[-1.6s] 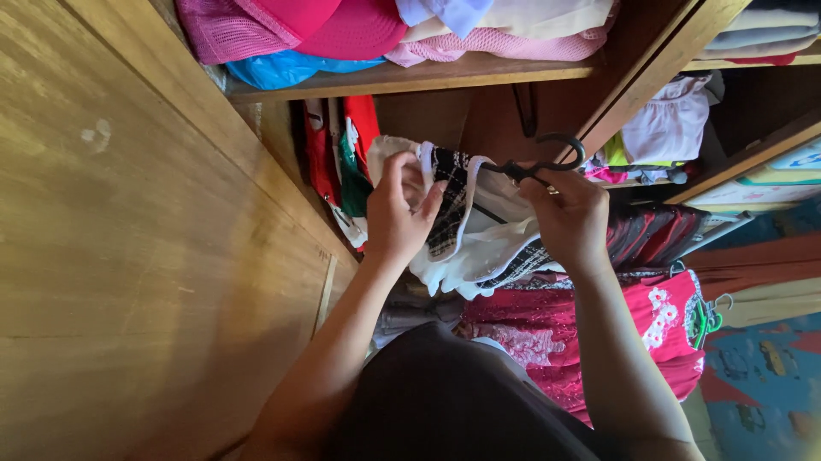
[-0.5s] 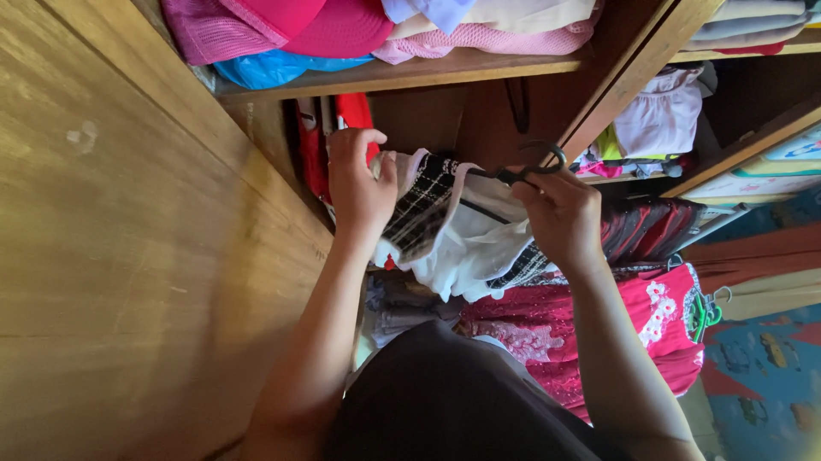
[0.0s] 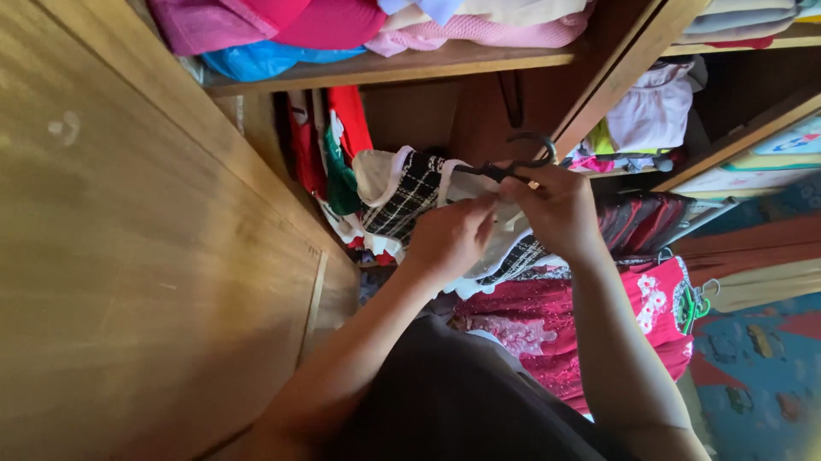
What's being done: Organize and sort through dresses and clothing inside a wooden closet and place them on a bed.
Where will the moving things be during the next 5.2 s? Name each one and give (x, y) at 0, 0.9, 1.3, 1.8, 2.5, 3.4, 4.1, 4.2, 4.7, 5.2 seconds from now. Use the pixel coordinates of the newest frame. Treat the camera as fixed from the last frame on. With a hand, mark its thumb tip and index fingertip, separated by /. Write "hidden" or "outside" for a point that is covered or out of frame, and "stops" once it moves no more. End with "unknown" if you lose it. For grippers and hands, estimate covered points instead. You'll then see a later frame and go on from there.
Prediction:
white dress with plaid vest on black hanger: (443, 215) (473, 237) (469, 231) (468, 233) (459, 235) (472, 238) (474, 234) (473, 234) (473, 236) (463, 255)
left hand: (490, 216)/(495, 193) (463, 178)/(462, 173) (460, 182)/(461, 177) (447, 181)/(442, 173) (452, 183)/(450, 168) (419, 173)/(414, 170) (398, 160)/(384, 150) (414, 174)/(414, 143) (455, 188)/(462, 179) (424, 202)/(430, 188)
right hand: (509, 183)/(505, 167) (531, 199)/(531, 171) (528, 187)/(532, 180) (535, 189)/(546, 175) (471, 202)/(488, 170) (496, 178)/(499, 162) (519, 166)/(523, 154) (516, 168)/(519, 155) (502, 192)/(502, 173) (531, 238)/(542, 218)

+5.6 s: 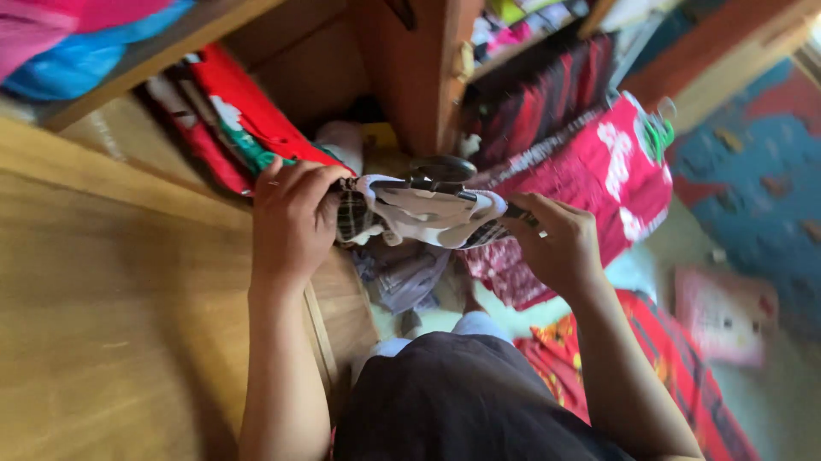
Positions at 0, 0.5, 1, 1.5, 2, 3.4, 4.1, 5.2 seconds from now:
white dress with plaid vest on black hanger: (426, 218) (539, 285) (692, 269) (690, 240) (638, 213) (619, 185) stops
left hand: (337, 191)/(344, 172) (530, 212)/(553, 203) (716, 192)/(741, 187) (727, 161)/(744, 158) (697, 136)/(699, 132) (619, 219)/(610, 204) (548, 261)/(534, 239) (378, 163)/(352, 147)
right hand: (506, 222)/(510, 199) (641, 321)/(656, 306) (788, 299)/(808, 288) (782, 256)/(792, 248) (717, 200)/(722, 200) (634, 211)/(648, 189) (566, 233)/(561, 200) (439, 179)/(429, 161)

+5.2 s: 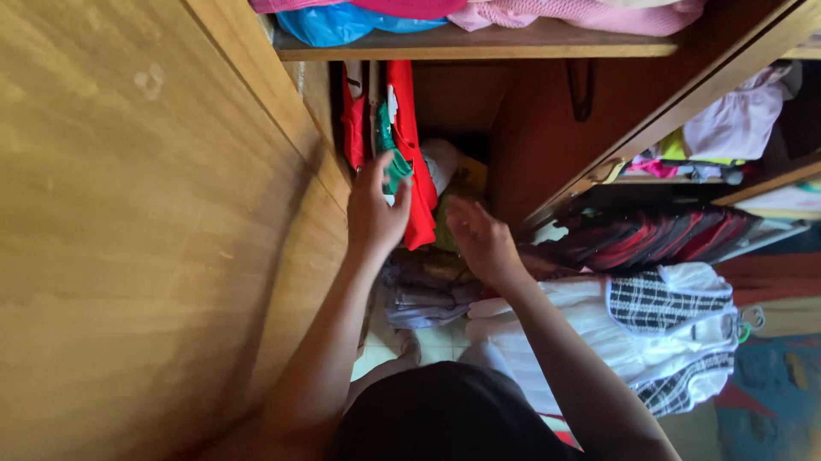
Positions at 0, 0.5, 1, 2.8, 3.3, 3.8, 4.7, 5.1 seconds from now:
red belted dress on white hanger: (410, 154) (410, 154) (410, 154) hidden hidden hidden (441, 201) (451, 216)
left hand: (407, 179)/(393, 151) (390, 129)/(366, 104) (418, 51)/(406, 55) unknown
right hand: (453, 222)/(454, 201) (455, 227)/(457, 208) (442, 155)/(441, 135) (449, 144)/(448, 131) (455, 163)/(452, 144) (462, 166)/(460, 153) (469, 191)/(470, 192) (490, 200)/(488, 210)

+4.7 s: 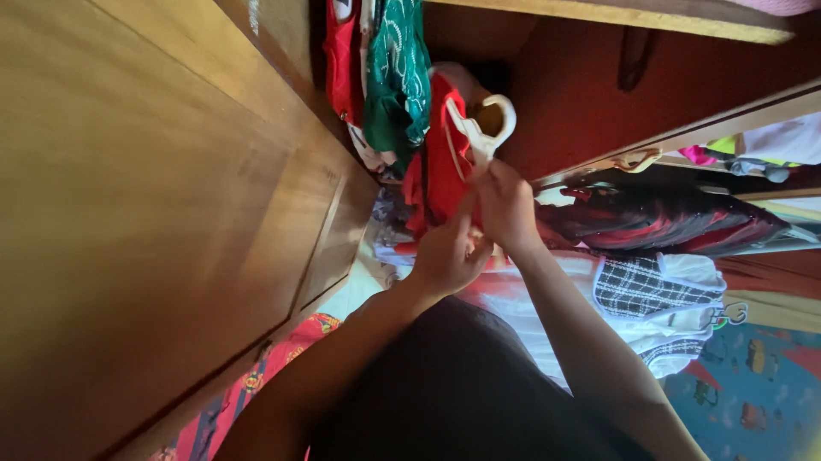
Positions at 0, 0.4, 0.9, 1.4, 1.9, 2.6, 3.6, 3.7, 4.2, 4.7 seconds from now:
red belted dress on white hanger: (443, 173) (455, 195) (512, 243) (515, 292) (537, 283) (573, 306) (629, 420) (653, 432) (684, 398) (646, 341)
left hand: (489, 235)/(469, 187) (406, 167)/(404, 135) (474, 162)/(504, 135) (519, 187)/(547, 160) (472, 255)/(476, 249) (502, 271)/(504, 274) (708, 353)/(753, 357) (750, 370)/(797, 377) (803, 365)/outside (715, 326)/(753, 319)
right hand: (474, 173)/(476, 173) (497, 190)/(492, 200) (561, 256)/(572, 262) (627, 319)/(657, 300) (677, 366)/(708, 348) (713, 408)/(728, 402) outside outside outside (721, 367)/(731, 369)

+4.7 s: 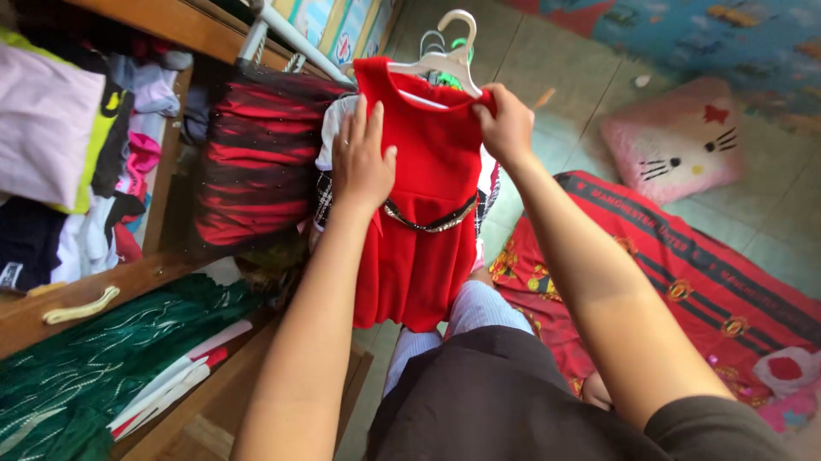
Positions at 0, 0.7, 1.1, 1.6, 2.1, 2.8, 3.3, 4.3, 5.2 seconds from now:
red belted dress on white hanger: (421, 211) (402, 188) stops
green patterned dress on dark hanger: (109, 359) (109, 359) (109, 359) (109, 359) (109, 359) (109, 359) (109, 359) (109, 359) (156, 348)
left hand: (391, 147)/(377, 100) (399, 172)/(381, 137) (396, 179)/(381, 142) (388, 265)/(372, 229) (352, 394)/(322, 366) outside outside outside outside
right hand: (476, 105)/(481, 90) (424, 172)/(438, 138) (422, 174)/(434, 143) (425, 222)/(437, 189) (404, 319)/(408, 284) outside outside outside outside

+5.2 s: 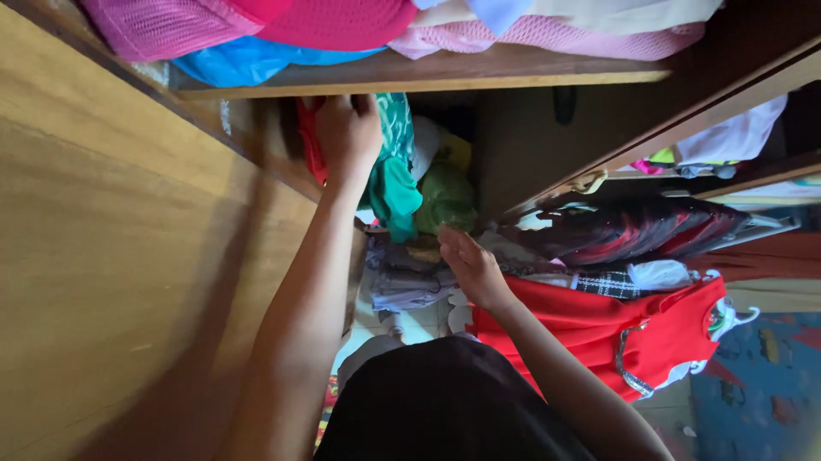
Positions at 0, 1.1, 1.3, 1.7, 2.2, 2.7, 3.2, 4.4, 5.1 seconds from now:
green patterned dress on dark hanger: (393, 166) (429, 234) (450, 267) (450, 277) (449, 270) (438, 265) (422, 256) (379, 252) (405, 309)
left hand: (364, 82)/(359, 82) (454, 315)/(446, 308) (411, 270)/(410, 241) (405, 239)/(407, 223) (387, 242)/(386, 219) (421, 250)/(417, 248) (388, 250)/(384, 246) (294, 269)/(296, 250) (333, 349)/(343, 335)
right hand: (445, 250)/(446, 230) (443, 238)/(446, 219) (454, 259)/(463, 234) (496, 274)/(495, 260) (523, 275)/(523, 259) (536, 298)/(543, 252) (576, 284)/(578, 267) (454, 285)/(456, 271) outside/(488, 456)

